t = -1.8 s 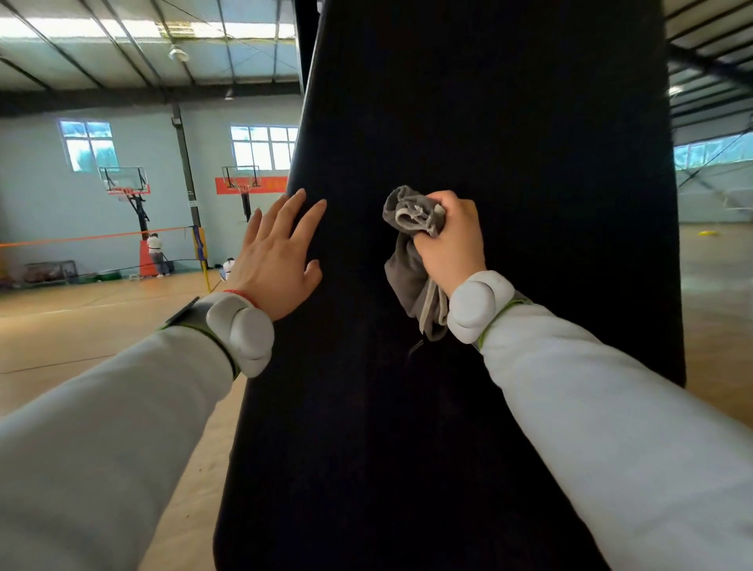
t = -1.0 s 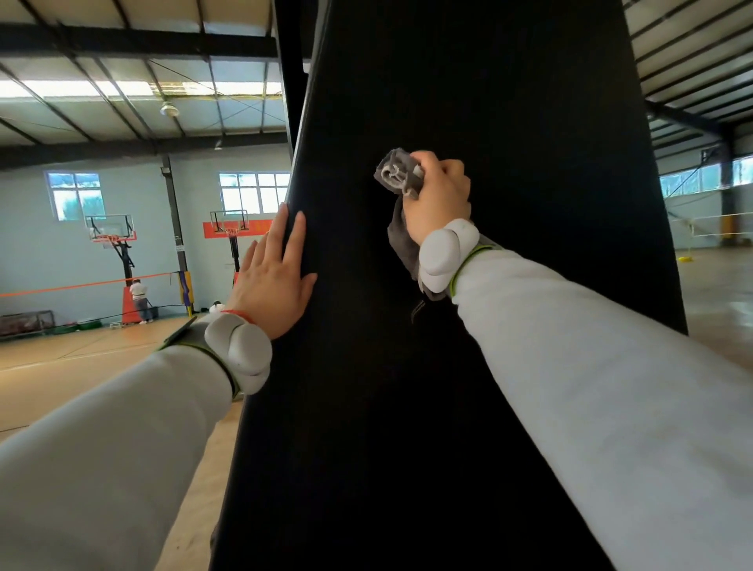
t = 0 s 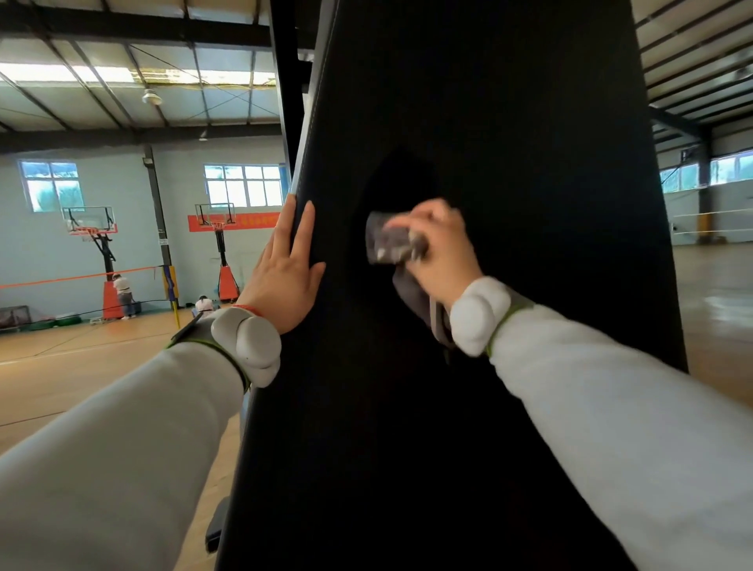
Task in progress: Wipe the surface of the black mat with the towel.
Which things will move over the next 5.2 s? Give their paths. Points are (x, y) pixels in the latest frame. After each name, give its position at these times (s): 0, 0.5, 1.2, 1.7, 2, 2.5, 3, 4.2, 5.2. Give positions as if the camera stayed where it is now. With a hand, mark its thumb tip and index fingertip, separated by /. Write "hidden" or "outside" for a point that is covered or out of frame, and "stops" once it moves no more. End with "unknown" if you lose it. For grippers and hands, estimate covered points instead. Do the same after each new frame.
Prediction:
gray towel: (400, 246) (379, 240) (380, 223) (390, 269) (377, 261) (381, 253) (374, 347) (365, 340) (381, 399)
left hand: (323, 261)/(308, 198) (326, 259)/(309, 198) (325, 269)/(306, 210) (324, 288)/(293, 226) (324, 286)/(294, 228) (321, 298)/(300, 241) (315, 308)/(286, 251) (317, 324)/(268, 266) (311, 358)/(266, 301)
right hand: (410, 231)/(391, 208) (384, 246)/(366, 220) (382, 229)/(365, 208) (396, 261)/(371, 245) (377, 275)/(363, 250) (392, 250)/(370, 229) (370, 347)/(356, 335) (363, 349)/(350, 332) (384, 368)/(362, 360)

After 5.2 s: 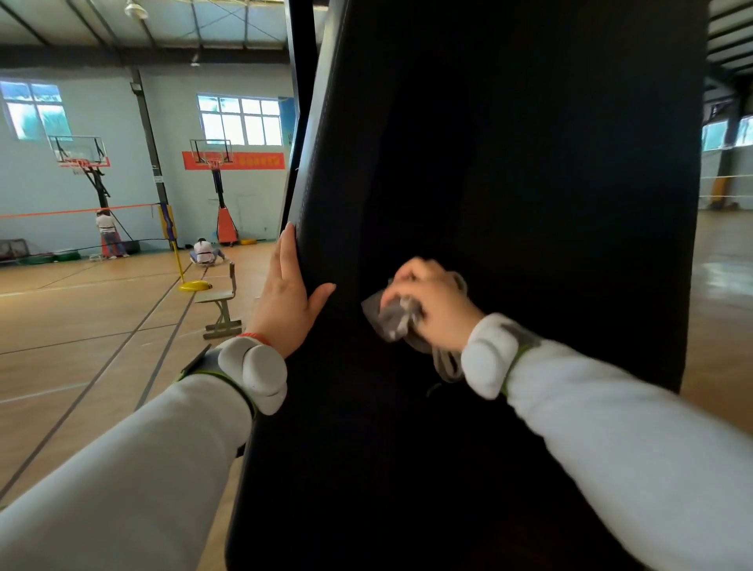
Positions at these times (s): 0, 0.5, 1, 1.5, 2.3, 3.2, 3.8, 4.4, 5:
gray towel: (400, 320) (383, 306) (395, 238) (401, 319) (406, 281) (398, 266) (412, 267) (386, 373) (375, 359)
left hand: (333, 279)/(287, 218) (333, 283)/(287, 222) (331, 297)/(285, 232) (326, 298)/(281, 235) (322, 316)/(279, 252) (320, 349)/(271, 284) (320, 347)/(273, 284) (320, 369)/(268, 298) (322, 371)/(267, 302)
right hand: (404, 291)/(383, 283) (385, 312)/(373, 295) (396, 255)/(384, 230) (404, 309)/(383, 291) (407, 274)/(388, 252) (406, 292)/(389, 253) (413, 274)/(398, 249) (393, 358)/(375, 342) (369, 369)/(364, 353)

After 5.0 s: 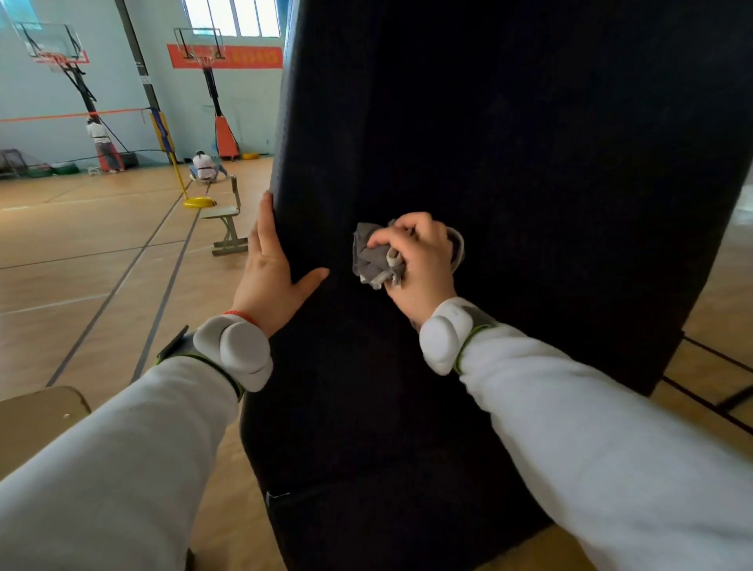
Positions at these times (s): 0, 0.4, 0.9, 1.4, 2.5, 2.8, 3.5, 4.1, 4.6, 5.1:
gray towel: (382, 259) (415, 186) (387, 297) (368, 244) (366, 316) (382, 285) (378, 328) (357, 367) (362, 329) (369, 354)
left hand: (326, 269)/(262, 191) (324, 272)/(261, 189) (316, 302)/(259, 226) (313, 304)/(256, 234) (309, 310)/(252, 256) (303, 339)/(255, 287) (305, 344)/(253, 295) (307, 355)/(251, 307) (303, 368)/(249, 325) (296, 391)/(246, 350)
right hand: (376, 270)/(370, 252) (412, 197)/(402, 170) (383, 295)/(372, 283) (368, 263)/(359, 234) (362, 327)/(358, 294) (383, 284)/(371, 258) (380, 326)/(368, 302) (357, 379)/(349, 352) (358, 343)/(356, 320) (370, 360)/(365, 337)

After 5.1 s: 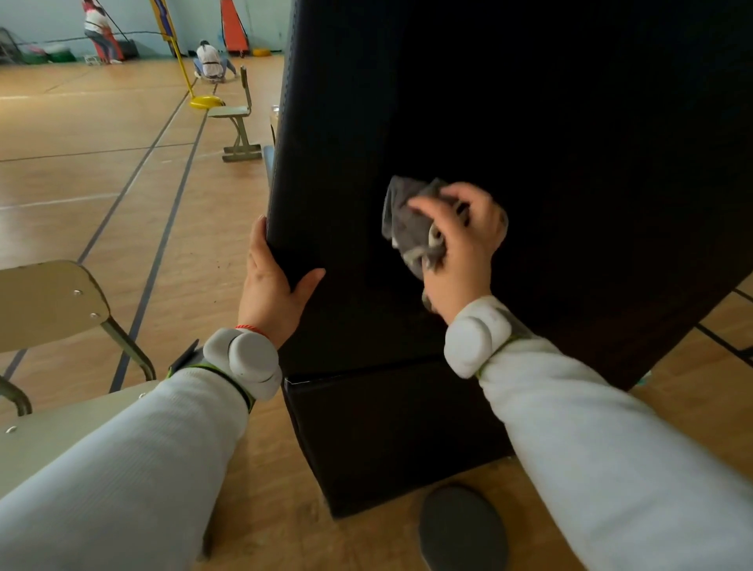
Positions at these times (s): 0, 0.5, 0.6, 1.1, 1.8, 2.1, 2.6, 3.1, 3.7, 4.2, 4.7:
gray towel: (416, 226) (391, 324) (396, 337) (395, 289) (394, 311) (387, 377) (462, 314) (414, 342) (381, 374) (437, 231) (493, 51)
left hand: (321, 268)/(262, 214) (327, 276)/(262, 224) (328, 283)/(263, 230) (323, 299)/(260, 248) (316, 313)/(259, 272) (314, 314)/(260, 273) (312, 316)/(258, 277) (311, 315)/(259, 276) (312, 308)/(260, 270) (293, 167)/(252, 143) outside
right hand: (416, 234)/(413, 203) (389, 331)/(386, 314) (397, 343)/(391, 321) (393, 299)/(394, 279) (395, 314)/(393, 296) (394, 370)/(381, 351) (469, 315)/(484, 297) (424, 333)/(429, 319) (392, 359)/(385, 334) (446, 220)/(455, 184) outside

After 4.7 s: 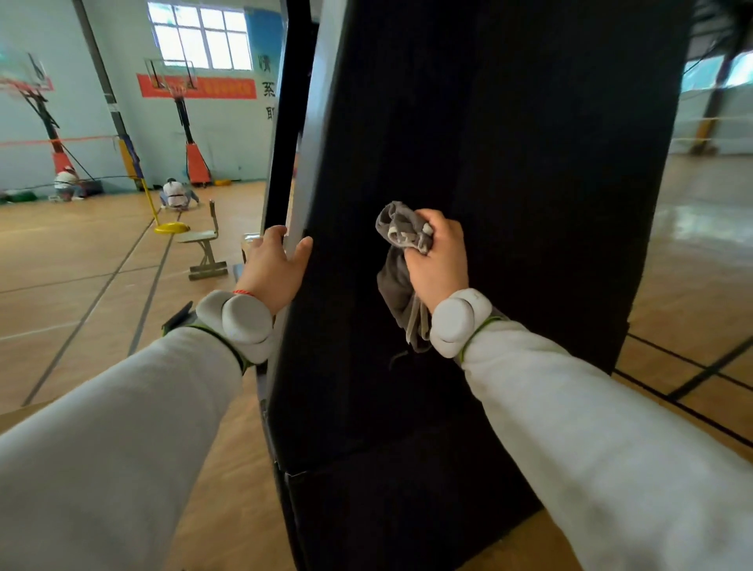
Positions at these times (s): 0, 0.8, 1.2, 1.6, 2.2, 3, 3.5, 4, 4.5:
gray towel: (404, 253) (437, 56) outside outside outside outside outside outside (375, 82)
left hand: (306, 224)/(283, 212) (323, 85)/(301, 69) (329, 55)/(314, 42) (340, 35)/(331, 24) (335, 52)/(330, 31) (333, 64)/(327, 43) (335, 64)/(331, 42) (329, 84)/(323, 78) (319, 106)/(318, 97)
right hand: (410, 230)/(408, 209) (445, 41)/(447, 3) outside outside outside outside outside outside (381, 72)/(355, 53)

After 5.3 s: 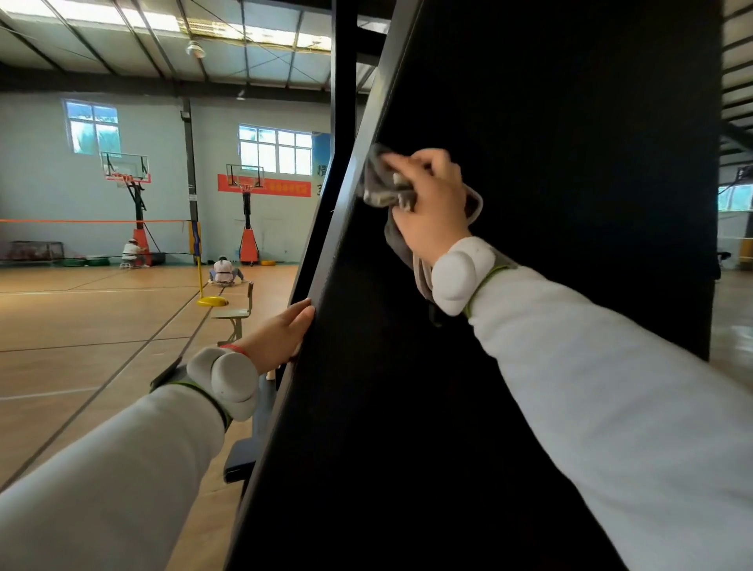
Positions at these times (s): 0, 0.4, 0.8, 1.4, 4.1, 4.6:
gray towel: (391, 194) (352, 274) (382, 211) (376, 237) (362, 303) (328, 381)
left hand: (312, 305)/(314, 295) (310, 311)/(310, 304) (307, 324)/(307, 308) (303, 334)/(303, 319) (284, 395)/(282, 384) (280, 403)/(280, 392)
right hand: (398, 203)/(380, 165) (359, 286)/(337, 254) (391, 226)/(380, 178) (383, 243)/(370, 193) (369, 326)/(351, 282) (343, 406)/(313, 369)

